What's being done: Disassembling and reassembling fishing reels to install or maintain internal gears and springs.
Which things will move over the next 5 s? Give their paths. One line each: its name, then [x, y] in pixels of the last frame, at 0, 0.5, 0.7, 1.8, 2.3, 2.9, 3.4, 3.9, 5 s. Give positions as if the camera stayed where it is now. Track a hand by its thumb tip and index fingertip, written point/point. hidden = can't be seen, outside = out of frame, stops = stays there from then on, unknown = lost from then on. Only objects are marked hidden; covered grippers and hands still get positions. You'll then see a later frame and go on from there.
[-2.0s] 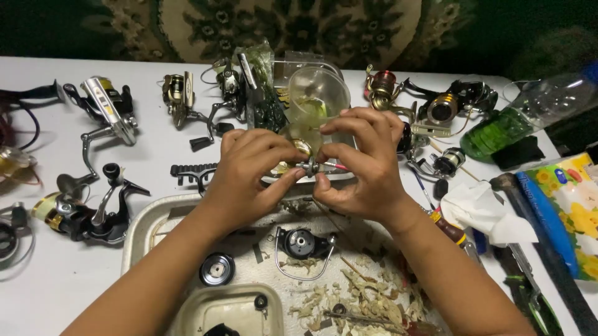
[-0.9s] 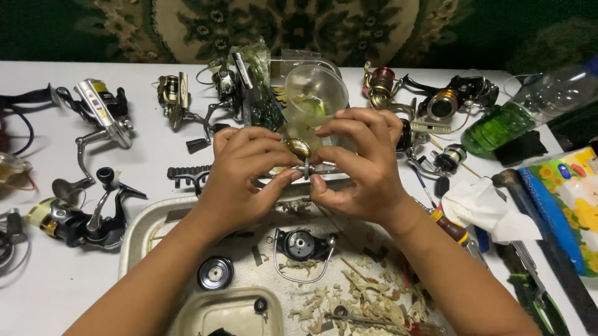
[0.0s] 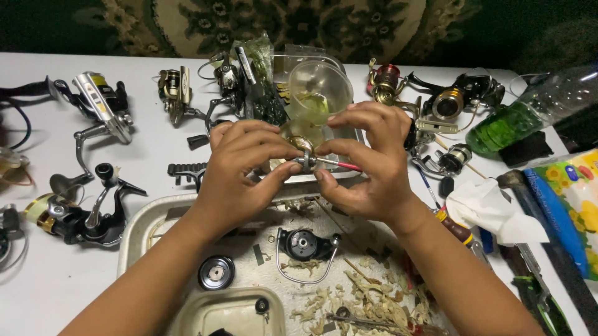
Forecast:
left hand: [302, 168]/[297, 159] [297, 167]/[300, 156] [300, 169]/[302, 160] [302, 171]/[306, 167] [303, 172]/[307, 170] [302, 172]/[304, 170] [297, 162]/[294, 158] [298, 160]/[291, 155] [297, 157]/[295, 152]

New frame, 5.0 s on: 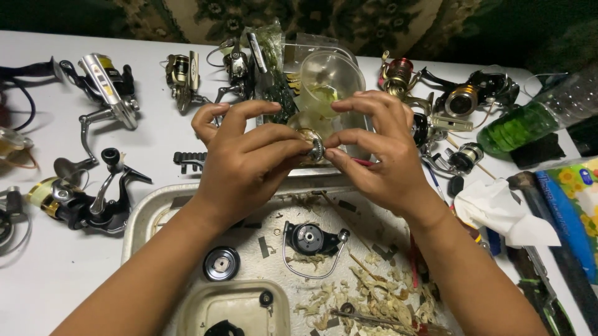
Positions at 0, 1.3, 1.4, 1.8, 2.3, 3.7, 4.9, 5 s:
small silver drive gear with shaft: [317, 148] [317, 150] [317, 151] [317, 151] [317, 153] [326, 166] stops
left hand: [309, 150]/[307, 145] [309, 153]/[303, 147] [310, 152]/[302, 146] [312, 155]/[303, 148] [310, 154]/[302, 150] [319, 172]/[312, 166] stops
right hand: [324, 155]/[328, 143] [324, 154]/[327, 145] [324, 154]/[326, 144] [324, 154]/[327, 146] [325, 155]/[329, 146] [337, 169]/[335, 157] stops

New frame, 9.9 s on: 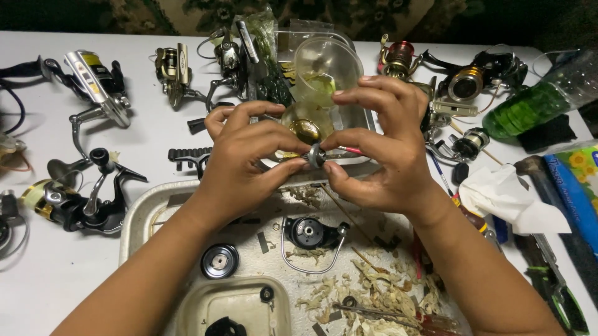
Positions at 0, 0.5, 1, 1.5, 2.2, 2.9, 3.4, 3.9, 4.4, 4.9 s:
right hand: [325, 159]/[325, 146] [322, 156]/[326, 148] [326, 162]/[331, 149] [326, 159]/[330, 148] [338, 159]/[334, 145] stops

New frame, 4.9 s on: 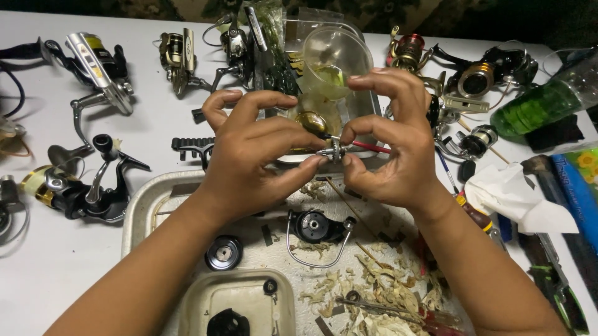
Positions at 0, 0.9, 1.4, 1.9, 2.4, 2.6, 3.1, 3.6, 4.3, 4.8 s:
small silver drive gear with shaft: [335, 150] [334, 149] [331, 149] [329, 150] [330, 150] [331, 152] [331, 150] [334, 179] outside outside
left hand: [326, 161]/[317, 147] [326, 158]/[316, 145] [322, 153]/[310, 150] [315, 148]/[309, 154] [321, 152]/[314, 144] [320, 155]/[314, 150] [317, 155]/[314, 142] [309, 145]/[307, 169] [249, 326]/[236, 325] [258, 323]/[229, 313]
right hand: [348, 154]/[343, 142] [342, 153]/[341, 141] [341, 152]/[337, 140] [336, 156]/[336, 144] [334, 157]/[341, 141] [335, 156]/[342, 143] [332, 157]/[336, 145] [378, 154]/[373, 124] [381, 268]/[377, 247] [429, 233]/[427, 214]

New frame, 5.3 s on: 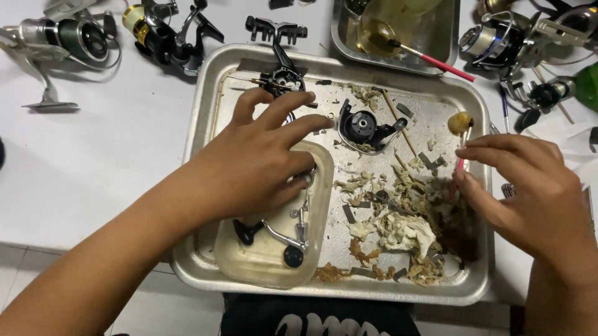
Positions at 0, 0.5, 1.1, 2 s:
small silver drive gear with shaft: [309, 175] [324, 100] [319, 105] [312, 111]
left hand: [306, 189]/[296, 175] [322, 105]/[304, 98] [301, 118]/[306, 115] [330, 61]/[354, 47]
right hand: [460, 174]/[464, 155] [468, 172]/[475, 160] [460, 171]/[468, 154] [426, 168]/[433, 148]

